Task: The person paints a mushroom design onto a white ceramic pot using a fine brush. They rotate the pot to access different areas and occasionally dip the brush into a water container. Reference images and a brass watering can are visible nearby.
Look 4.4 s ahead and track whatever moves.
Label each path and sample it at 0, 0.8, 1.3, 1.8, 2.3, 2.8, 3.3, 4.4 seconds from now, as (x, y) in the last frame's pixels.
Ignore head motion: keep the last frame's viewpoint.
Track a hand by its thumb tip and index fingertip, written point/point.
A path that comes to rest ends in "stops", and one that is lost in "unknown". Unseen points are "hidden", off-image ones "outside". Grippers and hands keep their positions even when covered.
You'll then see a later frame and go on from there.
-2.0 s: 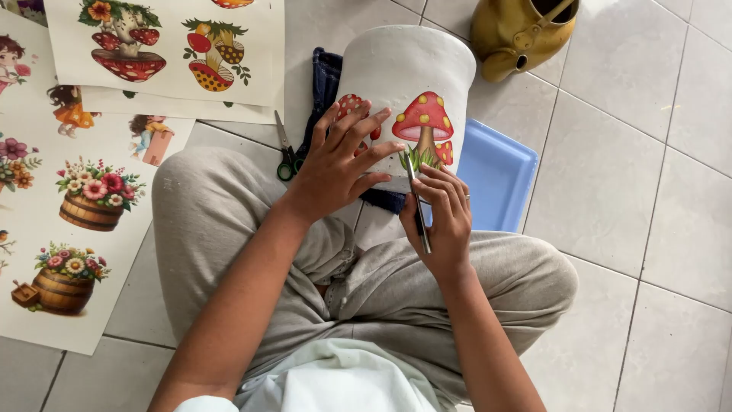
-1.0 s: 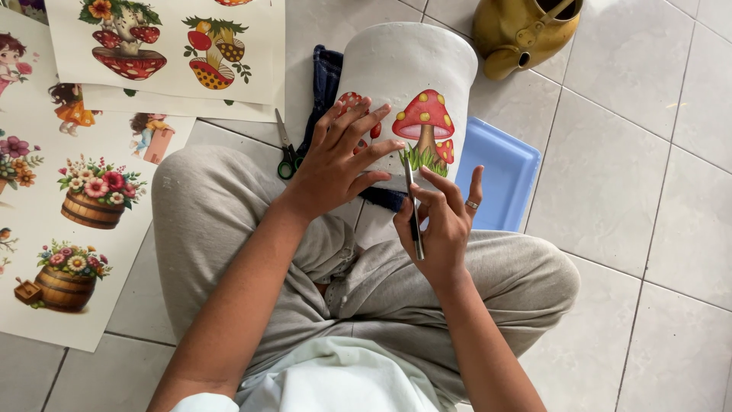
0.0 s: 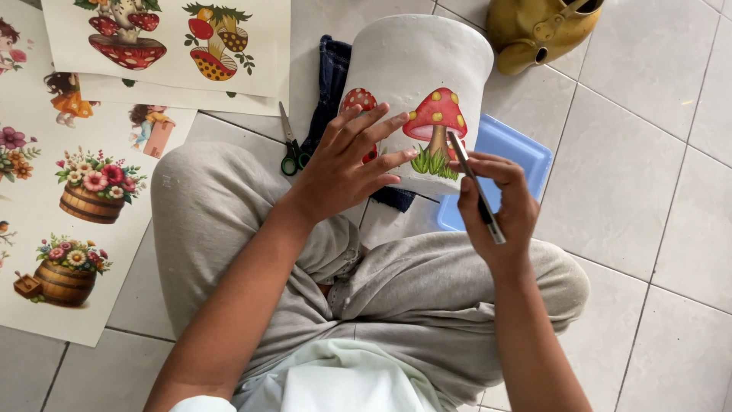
slim silver craft knife: (477, 188) (465, 186) (455, 186) (456, 185) (456, 187) (449, 189) (454, 190) (462, 195)
right hand: (466, 180)/(472, 166) (457, 175)/(457, 164) (438, 180)/(440, 171) (442, 176)/(443, 169) (443, 178)/(444, 171) (435, 180)/(433, 172) (440, 182)/(438, 174) (448, 185)/(448, 178)

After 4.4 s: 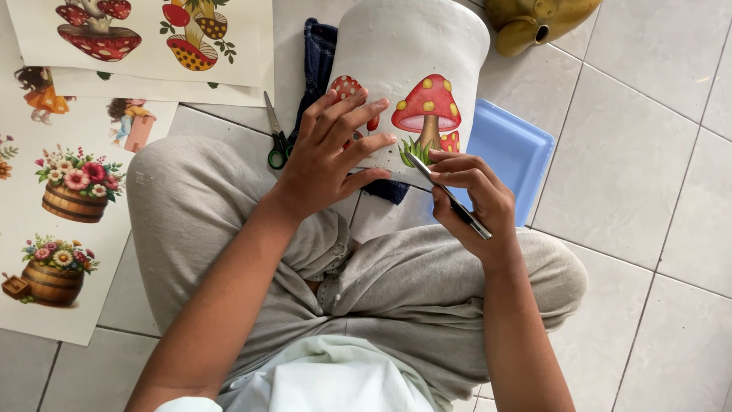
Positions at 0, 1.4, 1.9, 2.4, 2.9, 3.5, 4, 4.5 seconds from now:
slim silver craft knife: (448, 196) (451, 178) (463, 180) (456, 175) (462, 180) (445, 177) stops
right hand: (434, 185)/(433, 178) (438, 166)/(436, 162) (453, 166)/(450, 164) (445, 164)/(442, 157) (451, 166)/(450, 160) (433, 165)/(430, 156) (437, 166)/(433, 158) (441, 164)/(435, 159)

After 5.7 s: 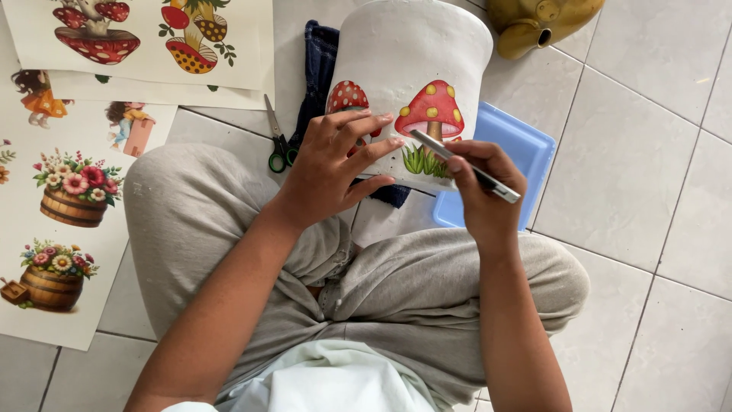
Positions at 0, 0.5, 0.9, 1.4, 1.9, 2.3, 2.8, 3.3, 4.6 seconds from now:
slim silver craft knife: (464, 165) (517, 135) (489, 119) (480, 109) (472, 113) (467, 118) (468, 114) stops
left hand: (396, 179)/(403, 141) (397, 178)/(405, 143) (398, 178)/(399, 144) (393, 171)/(397, 136) (395, 167)/(387, 144) (396, 171)/(393, 132) stops
right hand: (451, 158)/(453, 147) (511, 131)/(499, 127) (467, 112)/(465, 125) (458, 94)/(468, 117) (446, 102)/(458, 124) (439, 110)/(449, 123) (441, 105)/(451, 121) stops

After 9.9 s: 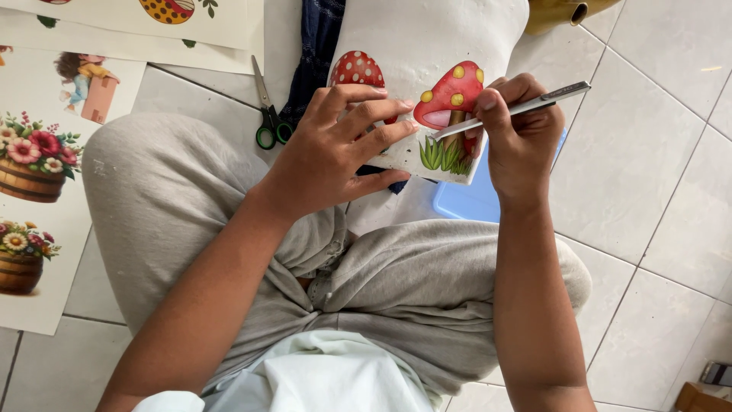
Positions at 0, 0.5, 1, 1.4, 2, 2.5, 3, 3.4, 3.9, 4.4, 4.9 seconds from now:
white ceramic pot with mushroom design: (427, 66) (425, 66) (425, 67) (426, 68) (427, 67) (428, 67) (432, 76) (453, 105) (471, 129) (478, 112) (452, 65)
slim silver craft knife: (511, 110) (516, 110) (516, 110) (516, 109) (512, 110) (511, 109) (552, 107) (648, 181) (668, 250) (592, 165) (546, 223)
left hand: (415, 172)/(412, 125) (415, 173)/(411, 126) (415, 172)/(411, 125) (415, 172)/(412, 126) (415, 172)/(412, 126) (416, 172)/(413, 124) (418, 182)/(416, 127) (417, 183)/(434, 141) (431, 189)/(446, 141) (445, 185)/(460, 138) (435, 176)/(449, 145)
right hand: (483, 90)/(493, 120) (495, 87)/(499, 115) (494, 87)/(499, 115) (492, 86)/(502, 116) (486, 87)/(492, 116) (483, 88)/(493, 119) (564, 79)/(543, 102) (717, 169)/(676, 182) (693, 226)/(655, 245) (615, 156)/(579, 151) (549, 215)/(542, 204)

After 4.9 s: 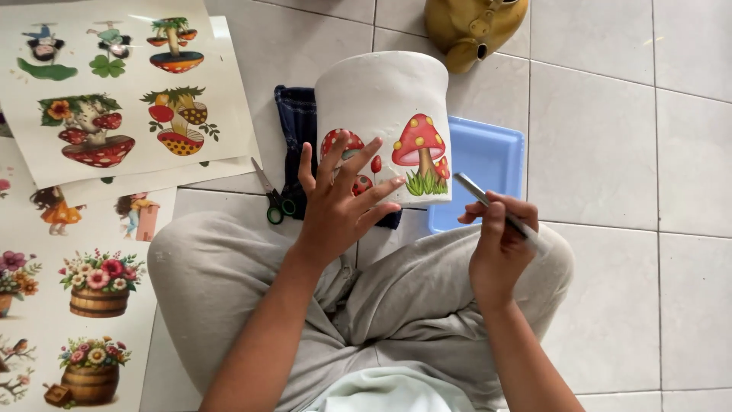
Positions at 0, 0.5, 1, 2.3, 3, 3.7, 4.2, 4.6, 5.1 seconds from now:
white ceramic pot with mushroom design: (383, 126) (366, 127) (367, 126) (365, 133) (364, 136) (363, 138) stops
slim silver craft knife: (499, 213) (436, 224) (413, 220) (414, 219) (402, 224) (406, 228) (417, 228) (422, 228) (433, 218)
left hand: (402, 205)/(402, 179) (387, 204)/(380, 178) (381, 209)/(373, 176) (379, 208)/(370, 177) (381, 206)/(371, 177) (381, 206)/(369, 179) (380, 209)/(369, 179) stops
right hand: (497, 206)/(491, 200) (428, 222)/(437, 205) (401, 218)/(405, 202) (408, 213)/(407, 203) (396, 217)/(390, 209) (402, 224)/(395, 216) (410, 224)/(404, 216) (414, 225)/(407, 216) (423, 219)/(418, 208)

